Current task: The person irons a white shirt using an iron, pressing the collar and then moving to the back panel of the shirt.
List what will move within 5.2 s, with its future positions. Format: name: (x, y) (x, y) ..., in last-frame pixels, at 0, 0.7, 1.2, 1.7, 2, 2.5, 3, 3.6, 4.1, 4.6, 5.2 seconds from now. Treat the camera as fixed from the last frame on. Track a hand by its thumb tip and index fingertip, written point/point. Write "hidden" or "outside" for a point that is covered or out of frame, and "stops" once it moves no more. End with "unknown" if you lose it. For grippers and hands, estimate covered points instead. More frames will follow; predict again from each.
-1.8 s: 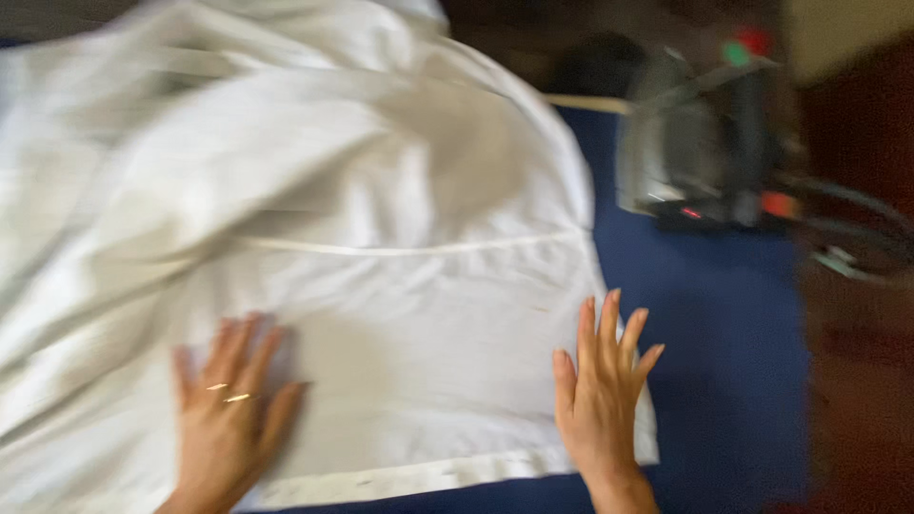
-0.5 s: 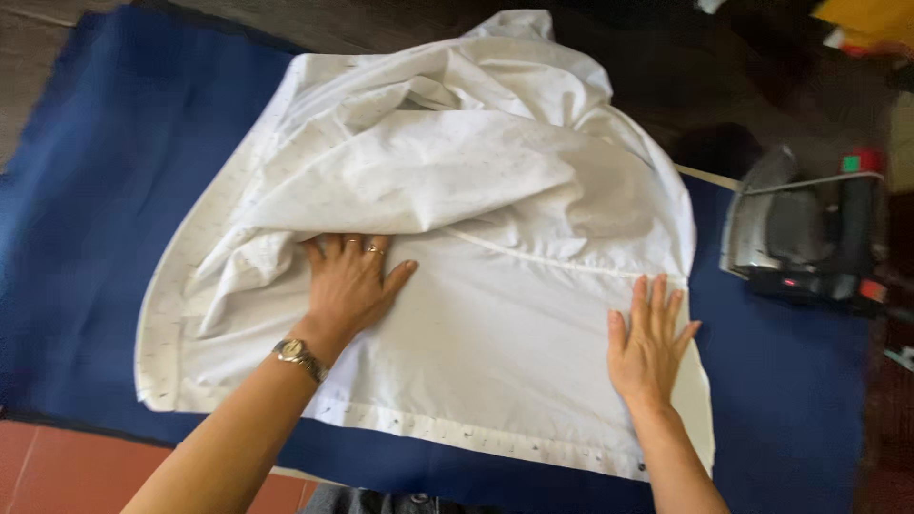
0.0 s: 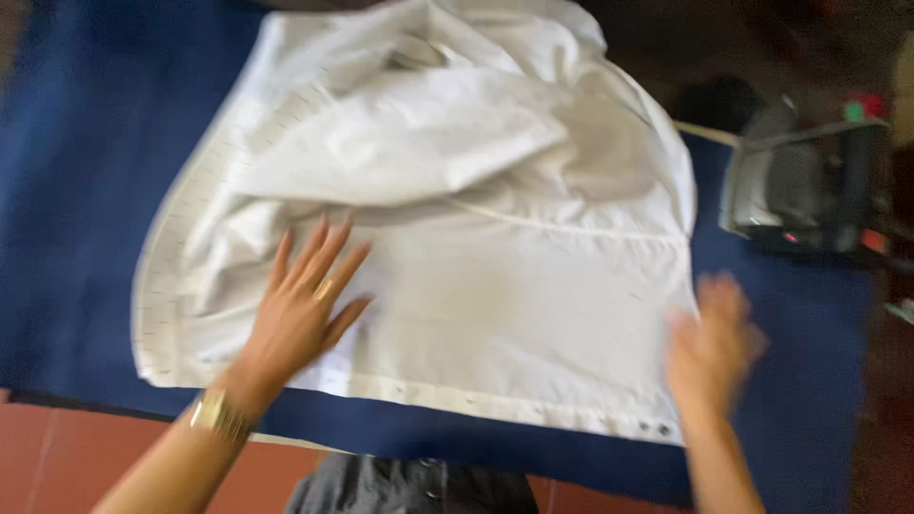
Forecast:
white shirt: (421, 221) (423, 202) (408, 201) (419, 205) (423, 200) (428, 197) (441, 201) (420, 219) (425, 212) (473, 201) (473, 201)
steam iron with black handle: (804, 181) (804, 181) (804, 181) (804, 181) (804, 181) (804, 181) (804, 181) (804, 181) (804, 181) (809, 169) (849, 301)
left hand: (358, 290)/(353, 241) (191, 334)/(151, 312) (197, 318)/(137, 279) (427, 240)/(422, 186) (431, 238)/(422, 183) (509, 348)/(505, 267) (583, 311)/(579, 248) (568, 295)/(561, 240) (458, 239)/(420, 186) (448, 237)/(418, 192) (448, 239)/(416, 196)
right hand: (683, 318)/(702, 286) (706, 424)/(711, 429) (707, 434)/(721, 430) (608, 258)/(629, 222) (627, 255)/(652, 221) (569, 317)/(602, 274) (600, 280)/(629, 235) (619, 275)/(647, 232) (646, 265)/(673, 220) (853, 117)/(831, 143) (902, 253)/(870, 274)

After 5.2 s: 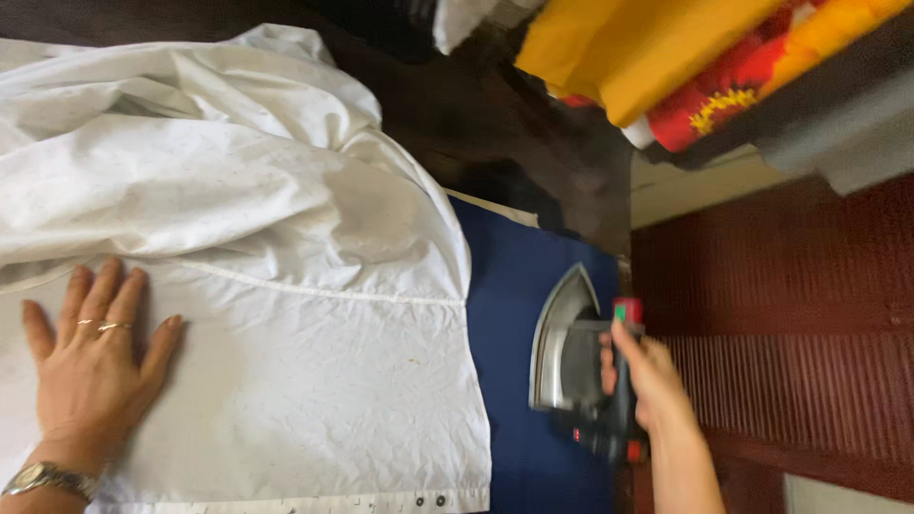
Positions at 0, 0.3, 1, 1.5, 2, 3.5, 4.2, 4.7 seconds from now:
steam iron with black handle: (586, 367) (583, 436) (613, 342) outside (562, 471) (587, 513) (622, 341) outside
right hand: (615, 324)/(602, 340) (617, 399)/(602, 421) (634, 292)/(634, 329) (644, 478)/outside (584, 446)/(595, 500) (614, 483)/outside (646, 288)/(645, 326) (635, 471)/outside

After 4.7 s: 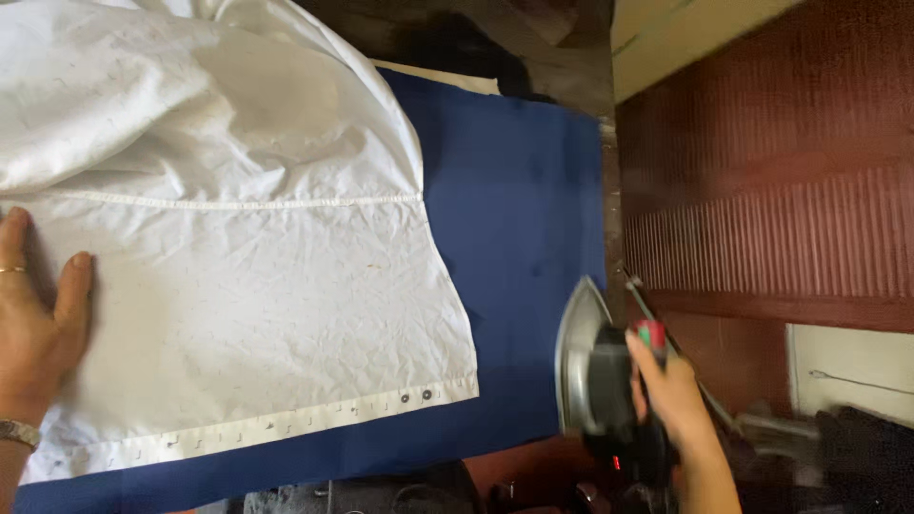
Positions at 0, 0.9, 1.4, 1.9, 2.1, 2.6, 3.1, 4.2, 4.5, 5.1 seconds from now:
steam iron with black handle: (610, 378) (523, 290) (542, 384) (526, 217) (537, 176) (548, 277) (558, 352) (296, 287) (333, 275) (366, 261)
right hand: (630, 335)/(638, 390) (520, 255)/(553, 311) (556, 376)/(567, 383) (524, 172)/(549, 211) (540, 120)/(560, 157) (552, 235)/(574, 290) (573, 328)/(581, 366) (287, 300)/(341, 273) (329, 291)/(373, 258) (369, 276)/(400, 251)

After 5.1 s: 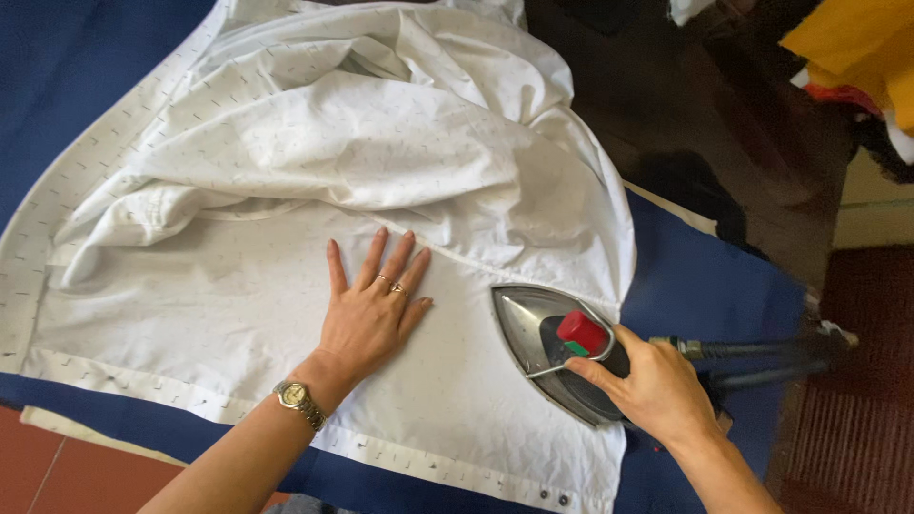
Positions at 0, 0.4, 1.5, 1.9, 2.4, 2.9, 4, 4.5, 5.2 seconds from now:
steam iron with black handle: (567, 347) (553, 344) (397, 278) (373, 265) (499, 320) (620, 364) (582, 350) (471, 313) (382, 264)
left hand: (428, 302)/(427, 252) (393, 279)/(378, 230) (300, 258)/(300, 212) (277, 264)/(280, 224) (269, 258)/(277, 219) (272, 258)/(278, 218) (364, 267)/(351, 209) (355, 261)/(345, 209) (301, 251)/(287, 210)
right hand: (572, 364)/(597, 349) (555, 354)/(576, 329) (360, 264)/(427, 268) (346, 245)/(404, 251) (488, 325)/(521, 304) (624, 371)/(641, 360) (584, 353)/(618, 364) (455, 301)/(498, 313) (346, 231)/(410, 261)

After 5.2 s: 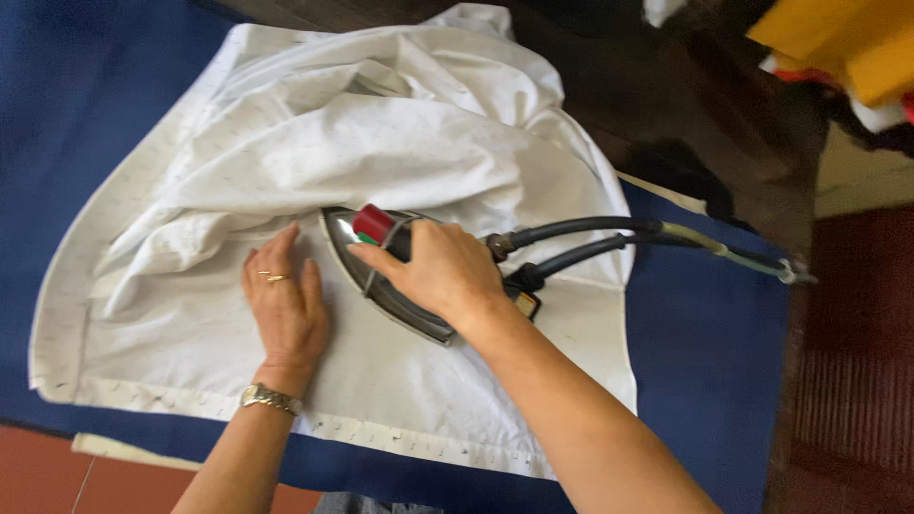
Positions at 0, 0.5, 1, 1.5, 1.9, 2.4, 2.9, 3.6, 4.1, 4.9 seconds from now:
steam iron with black handle: (393, 271) (449, 287) (595, 327) (600, 338) (555, 335) (434, 303) (381, 283) (631, 354) (741, 423) (543, 381)
left hand: (311, 267)/(296, 230) (318, 265)/(306, 231) (321, 264)/(311, 235) (317, 292)/(298, 248) (310, 297)/(285, 249) (306, 299)/(281, 250) (284, 295)/(251, 248) (273, 297)/(242, 252) (263, 305)/(240, 260) (305, 344)/(268, 297)
right hand: (358, 244)/(418, 266) (420, 294)/(474, 290) (593, 334)/(623, 329) (600, 342)/(631, 342) (551, 329)/(580, 331) (408, 279)/(454, 300) (352, 260)/(405, 273) (630, 333)/(656, 359) (767, 381)/(777, 426) (545, 388)/(561, 371)

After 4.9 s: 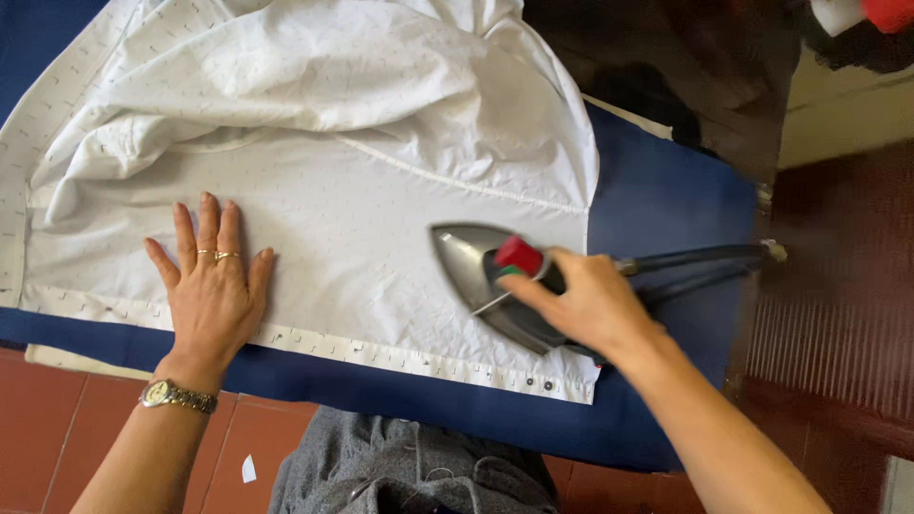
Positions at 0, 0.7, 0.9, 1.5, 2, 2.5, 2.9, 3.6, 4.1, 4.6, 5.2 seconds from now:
white shirt: (314, 164) (314, 164) (314, 164) (314, 164) (314, 164) (314, 164) (341, 169) (335, 170) (340, 158) (344, 150) (347, 147)
steam iron with black handle: (507, 283) (559, 341) (504, 325) (386, 330) (548, 349) (685, 369) (651, 329) (326, 230) (223, 195) (206, 203) (140, 201)
left hand: (270, 254)/(230, 206) (238, 262)/(192, 210) (179, 268)/(122, 217) (167, 269)/(106, 225) (171, 269)/(108, 223) (167, 270)/(109, 226) (180, 259)/(161, 227) (161, 216)/(137, 184) (164, 222)/(113, 169) (21, 131)/(3, 128) (16, 210)/outside
right hand: (507, 285)/(525, 276) (562, 358)/(582, 335) (498, 347)/(535, 340) (361, 350)/(420, 331) (552, 364)/(566, 329) (696, 369)/(711, 353) (674, 323)/(693, 369) (301, 191)/(356, 220) (188, 182)/(266, 197) (169, 190)/(245, 198) (86, 170)/(175, 185)

